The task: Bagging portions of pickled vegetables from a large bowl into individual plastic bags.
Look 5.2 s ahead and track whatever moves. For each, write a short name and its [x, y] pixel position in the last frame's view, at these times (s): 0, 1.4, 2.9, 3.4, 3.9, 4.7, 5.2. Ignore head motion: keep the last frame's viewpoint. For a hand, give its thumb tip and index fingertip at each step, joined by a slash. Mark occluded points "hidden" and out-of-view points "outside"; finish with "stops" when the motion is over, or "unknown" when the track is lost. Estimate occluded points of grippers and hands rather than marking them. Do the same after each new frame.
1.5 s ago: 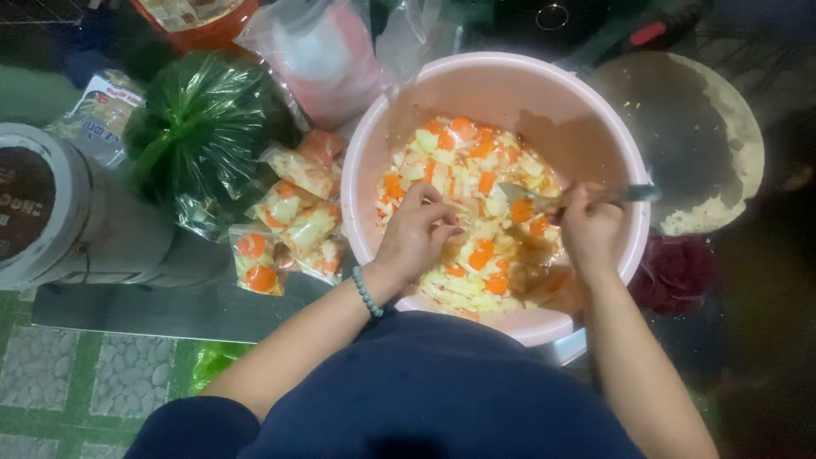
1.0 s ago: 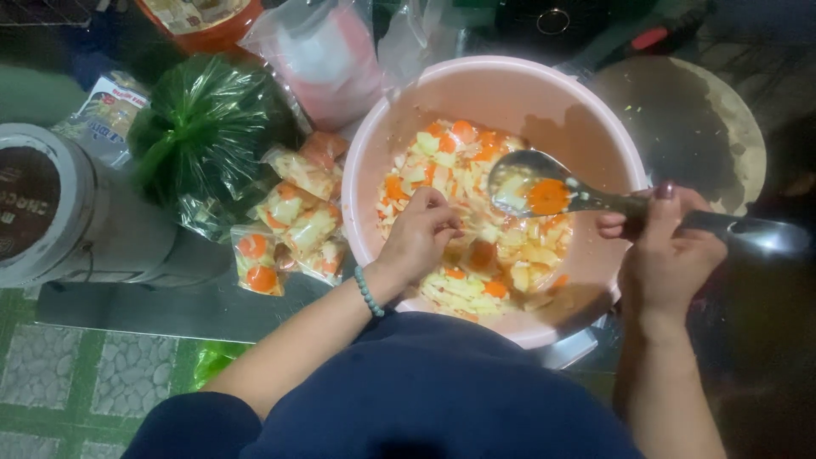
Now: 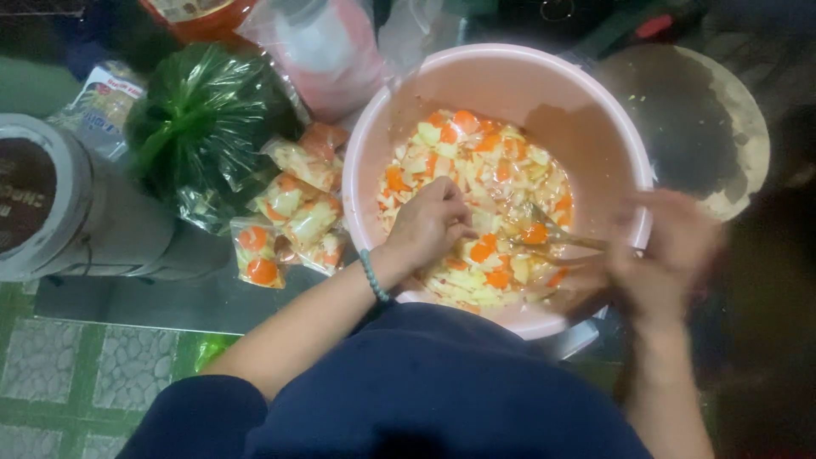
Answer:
left hand: [470, 232]/[462, 225] [458, 200]/[461, 196] [466, 197]/[465, 193] [478, 207]/[475, 203] stops
right hand: [654, 225]/[661, 212] [493, 228]/[492, 208] [503, 214]/[513, 191] [512, 223]/[523, 204] [509, 218]/[510, 199] [496, 212]/[509, 188] [489, 209]/[499, 187]

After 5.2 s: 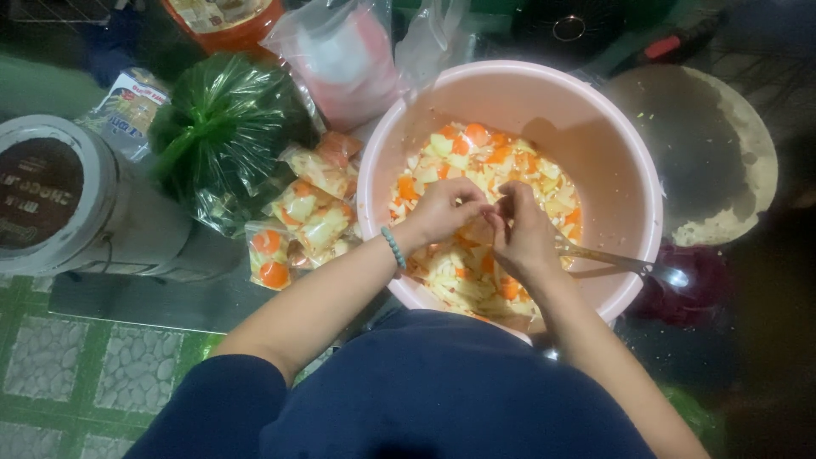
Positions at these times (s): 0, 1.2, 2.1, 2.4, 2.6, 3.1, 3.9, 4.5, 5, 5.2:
small clear plastic bag: [479, 228] [489, 224] [487, 227] [486, 234] [486, 235] [492, 228] [492, 220] [548, 179] [582, 191] [586, 189]
left hand: [487, 209]/[482, 208] [487, 208]/[483, 203] [485, 196]/[473, 208] [489, 216]/[490, 211] [486, 212]/[479, 213] [479, 203]/[466, 209] [469, 189]/[472, 202] [458, 198]/[457, 194] [467, 197]/[460, 198] [468, 200]/[462, 201]
right hand: [495, 213]/[505, 191] [511, 208]/[525, 193] [507, 209]/[522, 195] [497, 214]/[505, 207] [503, 210]/[514, 209] [515, 216]/[532, 205] [523, 213]/[538, 192] [546, 194]/[554, 170] [587, 185]/[585, 178] [597, 179]/[597, 171]

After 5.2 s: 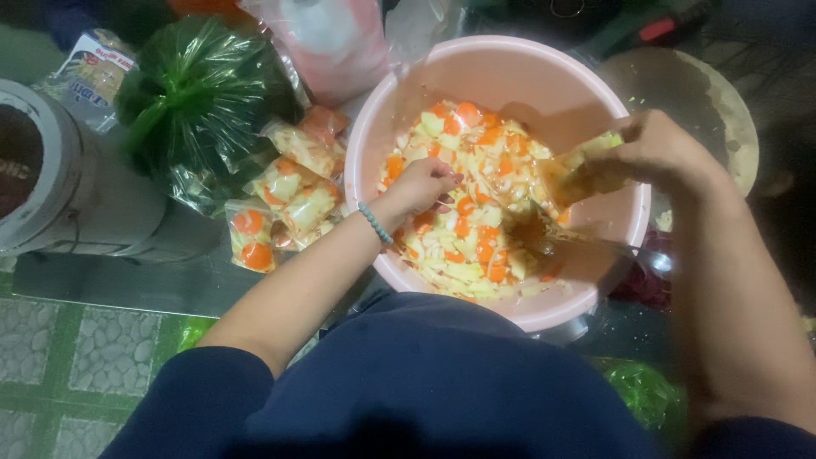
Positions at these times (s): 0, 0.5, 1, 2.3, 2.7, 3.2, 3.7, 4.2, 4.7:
small clear plastic bag: [581, 170] [584, 163] [532, 164] [465, 225] [482, 213] [294, 96] [317, 100] stops
small clear plastic bag: hidden hidden hidden hidden hidden hidden hidden [593, 269] [733, 229]
left hand: [460, 179]/[453, 181] [460, 181]/[455, 184] [501, 157]/[501, 160] [462, 206]/[454, 204] [465, 193]/[460, 195] [291, 80]/[284, 81] [461, 130]/[448, 119] [460, 160]/[451, 156] [547, 201]/[544, 203]
right hand: [592, 159]/[591, 151] [607, 158]/[603, 141] [564, 171]/[546, 147] [473, 207]/[477, 197] [505, 199]/[507, 201] [753, 233]/[754, 229] [665, 245]/[685, 243] [590, 278]/[602, 276] [747, 258]/[763, 241]

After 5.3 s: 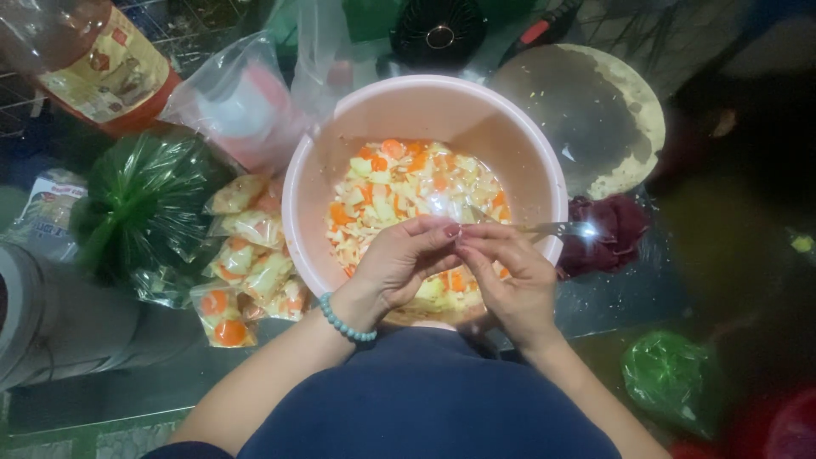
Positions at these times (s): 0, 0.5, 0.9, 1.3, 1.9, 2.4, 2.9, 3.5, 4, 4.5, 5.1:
small clear plastic bag: [456, 237] [460, 254] [443, 268] [419, 272] [383, 257] [389, 263] stops
left hand: [443, 227]/[453, 225] [448, 245]/[456, 239] [436, 258]/[441, 252] [404, 265]/[414, 260] [372, 248]/[378, 241] [381, 257]/[385, 246] [375, 257]/[378, 250] [379, 259]/[383, 249] stops
right hand: [467, 255]/[464, 242] [468, 261]/[465, 243] [456, 277]/[453, 259] [434, 282]/[430, 264] [398, 263]/[391, 246] [404, 271]/[397, 252] [392, 278]/[385, 260] [397, 272]/[389, 257] [395, 271]/[388, 256] [388, 280]/[382, 254] [397, 270]/[388, 253]

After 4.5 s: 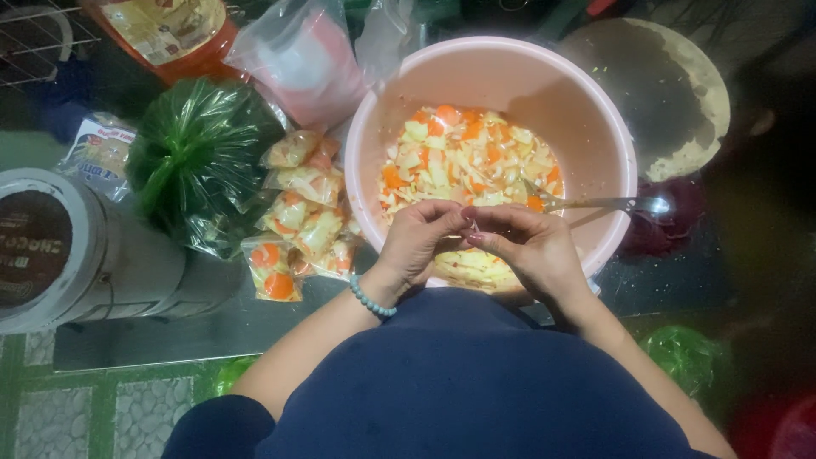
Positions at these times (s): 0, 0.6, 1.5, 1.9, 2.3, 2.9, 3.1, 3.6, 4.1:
large metal serving spoon: [592, 203] [592, 203] [592, 203] [592, 203] [592, 203] [556, 188] [556, 159] [534, 149] [580, 151]
small clear plastic bag: [469, 227] [472, 229] [453, 206] [466, 207] [484, 227] [431, 203] [420, 204] [418, 200] [444, 176]
left hand: [459, 213]/[466, 212] [462, 216]/[471, 213] [466, 223]/[472, 238] [462, 221]/[452, 239] [476, 250]/[471, 235] [431, 221]/[418, 219] [419, 222]/[408, 220] [423, 222]/[410, 219] [444, 188]/[434, 186]
right hand: [479, 240]/[471, 214] [490, 231]/[478, 213] [467, 229]/[473, 212] [483, 221]/[473, 206] [494, 220]/[495, 220] [551, 185]/[549, 182] [551, 148]/[557, 159] [519, 142]/[518, 140] [598, 136]/[591, 140]

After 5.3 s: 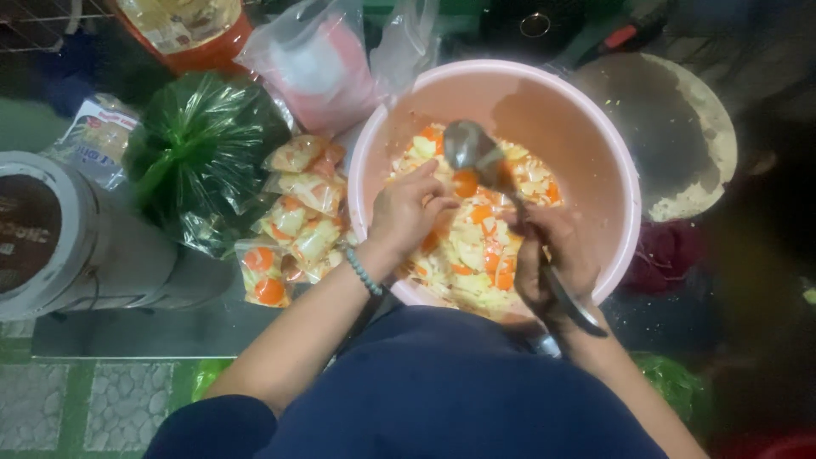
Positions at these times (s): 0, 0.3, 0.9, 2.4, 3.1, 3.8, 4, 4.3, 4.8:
large metal serving spoon: [516, 210] [592, 201] [580, 199] [569, 227] [561, 204] [596, 190] [550, 204] [566, 213] [573, 248]
left hand: [451, 200]/[444, 194] [445, 219]/[438, 209] [450, 222]/[445, 213] [451, 221]/[440, 209] [441, 219]/[438, 215] [441, 219]/[440, 215] [445, 218]/[443, 214] [444, 218]/[439, 215] [441, 226]/[442, 219]
right hand: [533, 225]/[528, 216] [590, 191]/[590, 191] [604, 186]/[595, 191] [567, 213]/[562, 214] [562, 193]/[556, 198] [626, 174]/[615, 177] [571, 197]/[564, 204] [571, 205]/[569, 210] [661, 216]/[672, 209]

